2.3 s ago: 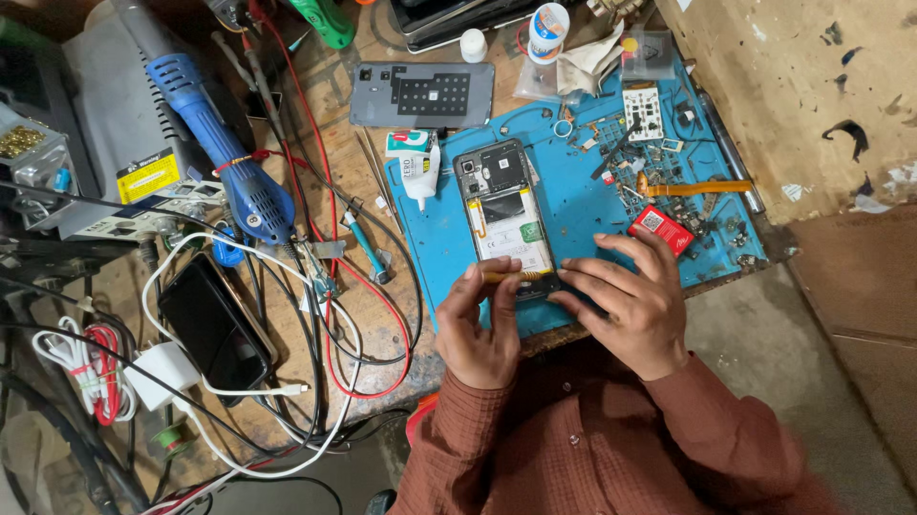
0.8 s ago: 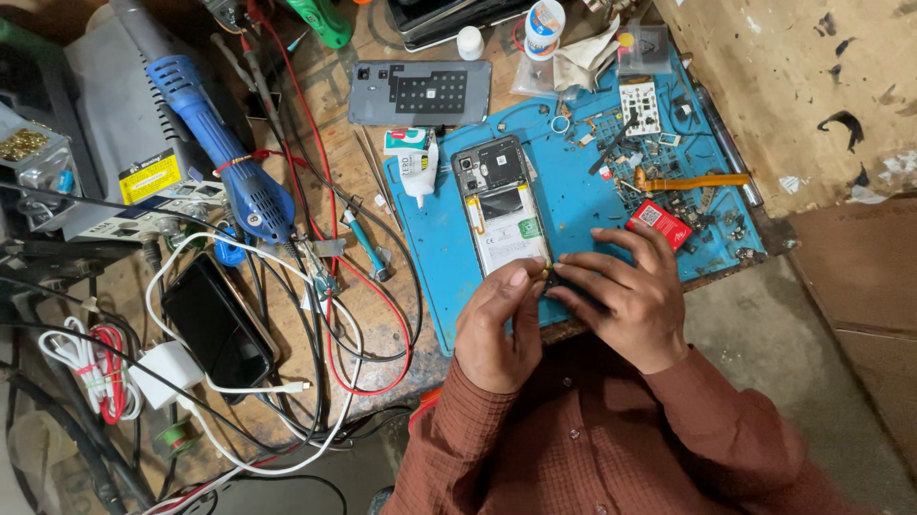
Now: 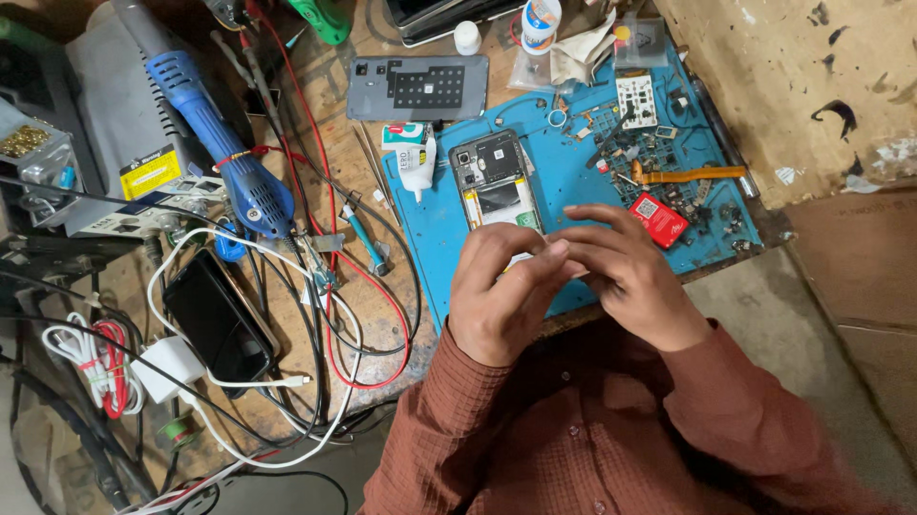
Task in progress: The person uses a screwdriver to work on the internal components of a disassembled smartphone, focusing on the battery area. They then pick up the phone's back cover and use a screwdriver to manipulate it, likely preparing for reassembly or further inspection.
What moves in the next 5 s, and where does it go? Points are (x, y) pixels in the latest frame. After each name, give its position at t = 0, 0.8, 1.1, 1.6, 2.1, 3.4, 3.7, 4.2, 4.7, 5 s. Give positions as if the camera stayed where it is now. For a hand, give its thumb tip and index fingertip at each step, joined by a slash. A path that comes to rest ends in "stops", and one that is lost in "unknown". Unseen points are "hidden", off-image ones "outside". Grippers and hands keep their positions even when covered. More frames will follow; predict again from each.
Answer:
left hand: (575, 267)/(563, 242) (582, 273)/(575, 240) (576, 269)/(569, 239) (568, 267)/(559, 238) (576, 283)/(572, 254) (565, 290)/(557, 261) (579, 296)/(577, 270) (568, 275)/(559, 247) (551, 262)/(549, 239) (550, 256)/(529, 231)
right hand: (578, 265)/(558, 247) (561, 281)/(557, 249) (558, 269)/(565, 237) (559, 274)/(541, 251) (561, 281)/(550, 262) (560, 286)/(544, 254) (558, 284)/(554, 249) (561, 269)/(549, 250) (587, 228)/(566, 213) (583, 230)/(564, 216)

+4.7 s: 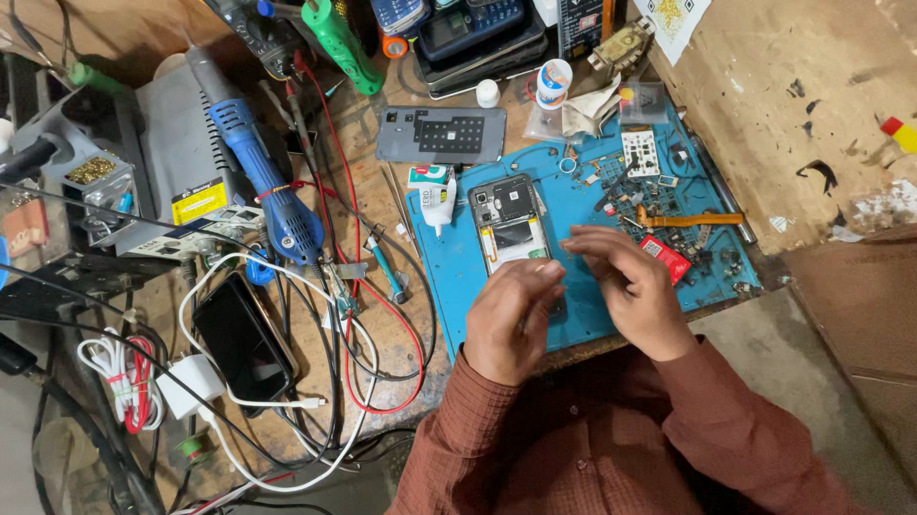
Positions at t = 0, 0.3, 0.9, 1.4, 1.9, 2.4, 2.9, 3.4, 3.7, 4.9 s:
gold precision screwdriver: hidden hidden hidden hidden hidden hidden hidden (461, 280) (429, 335) (441, 320)
left hand: (556, 289)/(553, 266) (556, 284)/(536, 260) (574, 286)/(560, 264) (575, 293)/(564, 275) (574, 293)/(565, 270) (568, 296)/(564, 275) (579, 296)/(572, 272) (448, 285)/(413, 268) (407, 338)/(374, 333) (437, 330)/(402, 326)
right hand: (591, 261)/(572, 246) (587, 262)/(570, 249) (566, 300)/(550, 275) (561, 297)/(553, 277) (561, 300)/(559, 273) (564, 304)/(565, 278) (566, 299)/(559, 289) (577, 262)/(573, 247) (529, 321)/(543, 269) (520, 321)/(530, 276)

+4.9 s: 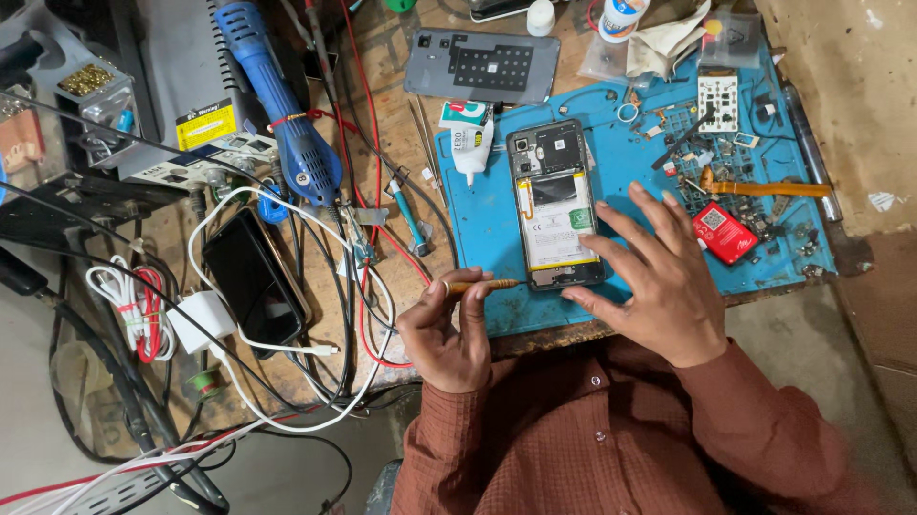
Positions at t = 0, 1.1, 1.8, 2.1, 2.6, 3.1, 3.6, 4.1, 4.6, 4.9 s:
gold precision screwdriver: (484, 285) (521, 288) (531, 281) (561, 278) (501, 287) (452, 295) (474, 283) (459, 286) (473, 252) (487, 249)
left hand: (477, 294)/(441, 288) (516, 293)/(480, 291) (557, 284)/(524, 274) (570, 281)/(559, 266) (555, 294)/(534, 279) (434, 303)/(399, 304) (463, 295)/(433, 291) (461, 306)/(427, 314) (487, 293)/(472, 288) (512, 293)/(500, 281)
right hand: (570, 293)/(589, 243) (573, 292)/(590, 241) (574, 292)/(591, 241) (577, 289)/(593, 238) (574, 292)/(590, 236) (562, 298)/(581, 248) (558, 296)/(578, 248) (562, 295)/(580, 249) (632, 283)/(640, 274) (736, 287)/(746, 280)

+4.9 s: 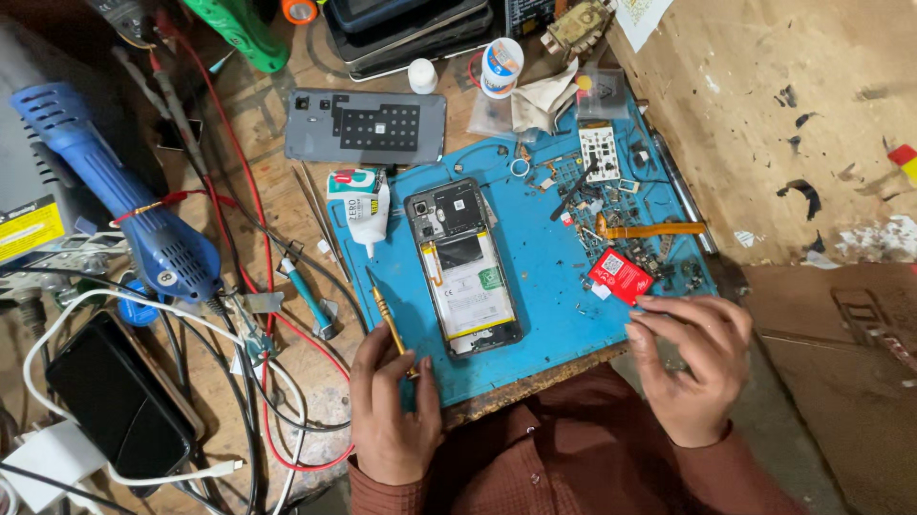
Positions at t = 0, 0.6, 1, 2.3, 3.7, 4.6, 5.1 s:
red phone battery: (620, 276) (615, 273) (615, 256) (618, 257) (613, 264) stops
right hand: (632, 322)/(640, 315) (606, 296)/(614, 269) (608, 287)/(602, 270) (572, 360)/(589, 302) (610, 287)/(626, 260) (576, 279)/(579, 255) (521, 201)/(502, 189)

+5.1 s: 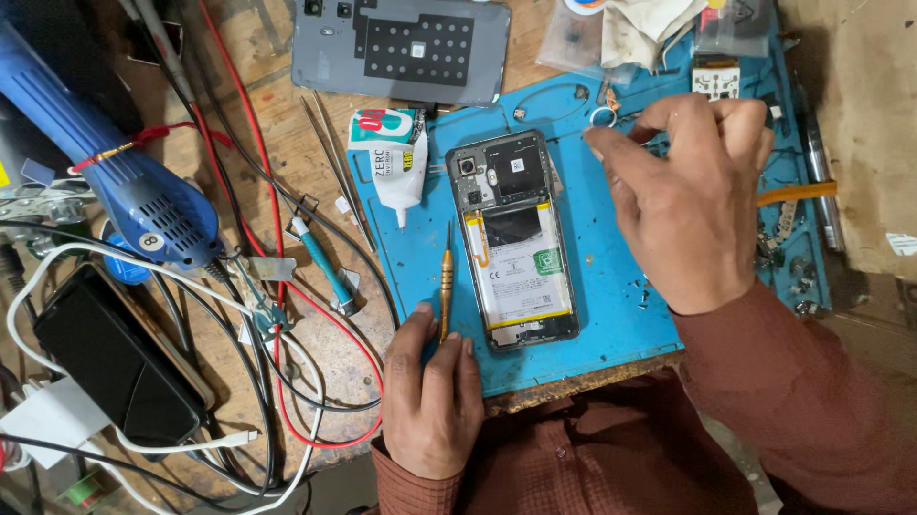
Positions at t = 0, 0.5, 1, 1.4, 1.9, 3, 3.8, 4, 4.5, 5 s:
left hand: (461, 344)/(449, 335) (462, 344)/(450, 336) (461, 342)/(449, 336) (458, 343)/(446, 335) (456, 341)/(444, 335) (550, 479)/(550, 452) (531, 486)/(541, 455) (535, 484)/(539, 456) (556, 495)/(561, 482) (545, 487)/(554, 476)
right hand: (618, 164)/(597, 148) (594, 174)/(582, 145) (594, 170)/(591, 159) (586, 161)/(583, 151) (570, 149)/(569, 139) (558, 432)/(552, 424) (605, 419)/(569, 408) (613, 425)/(566, 422) (590, 464)/(577, 465) (596, 448)/(582, 450)

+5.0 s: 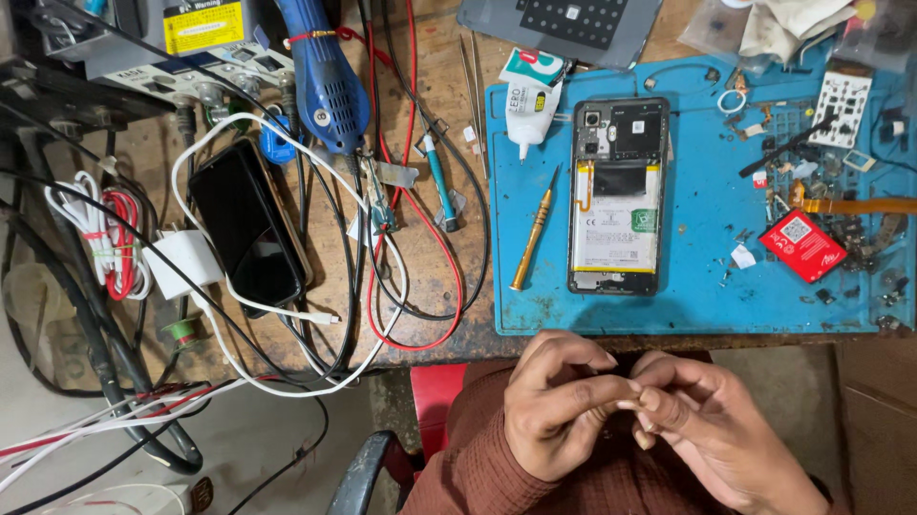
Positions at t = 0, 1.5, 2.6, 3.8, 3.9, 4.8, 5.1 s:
left hand: (614, 395)/(630, 380) (595, 329)/(585, 322) (576, 284)/(575, 266) (573, 278)/(572, 260) (574, 280)/(573, 262) (564, 293)/(575, 264) (543, 301)/(568, 264)
right hand: (653, 397)/(637, 399) (640, 356)/(639, 344) (620, 301)/(660, 251) stops

